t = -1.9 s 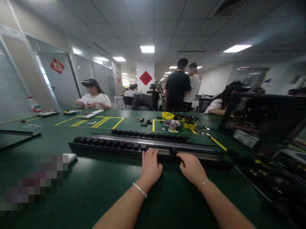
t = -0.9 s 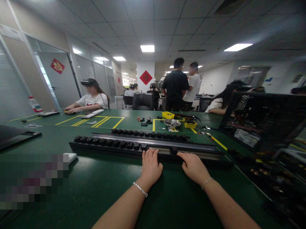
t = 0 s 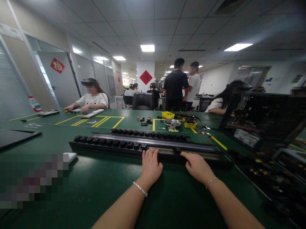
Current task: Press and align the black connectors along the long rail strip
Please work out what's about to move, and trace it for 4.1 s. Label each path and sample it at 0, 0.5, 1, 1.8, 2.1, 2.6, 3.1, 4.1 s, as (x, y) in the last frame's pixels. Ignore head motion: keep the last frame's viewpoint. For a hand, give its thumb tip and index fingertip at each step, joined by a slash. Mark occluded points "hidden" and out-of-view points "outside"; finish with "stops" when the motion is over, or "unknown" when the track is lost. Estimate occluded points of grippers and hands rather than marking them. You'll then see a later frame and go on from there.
black connector: (177, 150) (179, 150) (180, 150) (180, 150) (181, 151) (181, 151) (182, 151) (185, 151)
right hand: (188, 162)/(180, 155) (190, 162)/(181, 155) (191, 161)/(182, 155) (191, 161)/(182, 155) (192, 162)/(183, 155) (192, 161)/(183, 155) (192, 161)/(184, 155) (195, 161)/(188, 156)

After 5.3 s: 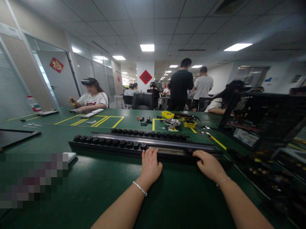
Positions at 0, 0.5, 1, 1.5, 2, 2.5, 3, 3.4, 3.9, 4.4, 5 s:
black connector: (190, 151) (195, 152) (194, 152) (195, 152) (197, 152) (200, 152) (201, 152) (203, 152) (206, 152) stops
right hand: (201, 161)/(192, 157) (191, 152)/(194, 148) (190, 152)/(194, 146) (193, 153)/(193, 147) (195, 153)/(198, 146) (197, 153)/(199, 147) (199, 153)/(201, 146) (200, 153)/(203, 147) (203, 153)/(206, 147) stops

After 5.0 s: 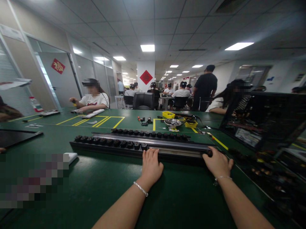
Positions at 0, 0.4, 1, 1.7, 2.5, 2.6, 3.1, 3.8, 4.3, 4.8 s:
black connector: (209, 153) (211, 153) (212, 153) (215, 153) (222, 161) (222, 160) (224, 160) (235, 161) (238, 162) (253, 168)
right hand: (206, 154)/(208, 149) (207, 154)/(210, 149) (209, 154)/(211, 149) (211, 154)/(213, 151) (216, 160)/(221, 157) (216, 161)/(221, 157) (218, 161)/(224, 157) (228, 163)/(231, 158) (232, 163)/(236, 160) (250, 169)/(252, 164)

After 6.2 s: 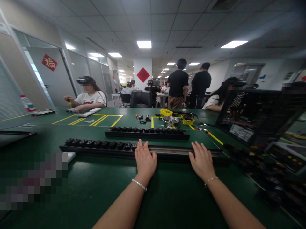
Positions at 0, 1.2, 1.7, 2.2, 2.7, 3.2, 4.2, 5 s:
black connector: (142, 147) (150, 148) (151, 149) (153, 149) (154, 150) (155, 149) (158, 149) (160, 149)
left hand: (151, 152)/(146, 142) (153, 153)/(150, 142) (154, 153)/(153, 143) (155, 154)/(153, 143) (156, 155)/(155, 144) (157, 156)/(156, 144) (157, 156)/(156, 146) (157, 158)/(157, 146)
right hand: (193, 152)/(193, 144) (190, 152)/(188, 147) (190, 152)/(188, 148) (190, 152)/(189, 147) (190, 153)/(188, 147) (190, 152)/(188, 147) (188, 154)/(183, 149) (171, 160)/(162, 153)

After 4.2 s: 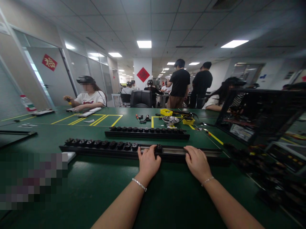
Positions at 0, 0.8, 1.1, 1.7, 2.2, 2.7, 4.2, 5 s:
black connector: (158, 149) (160, 149) (161, 148) (163, 149) (165, 149) (166, 149) (169, 148) (173, 149)
right hand: (188, 154)/(183, 148) (171, 160)/(162, 153) (171, 160)/(163, 153) (173, 160)/(165, 153) (176, 161)/(168, 153) (176, 160)/(168, 153) (179, 159)/(172, 153) (182, 159)/(175, 154)

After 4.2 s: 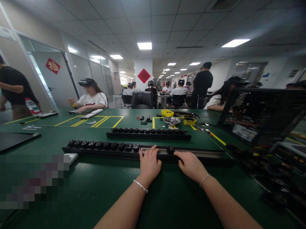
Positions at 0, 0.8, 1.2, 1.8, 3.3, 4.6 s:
black connector: (171, 149) (174, 150) (176, 150) (180, 150) (187, 151) (190, 150)
right hand: (180, 160)/(173, 154) (183, 160)/(177, 155) (184, 160)/(178, 155) (188, 159)/(183, 156) (183, 151)/(184, 149) (185, 150)/(187, 149)

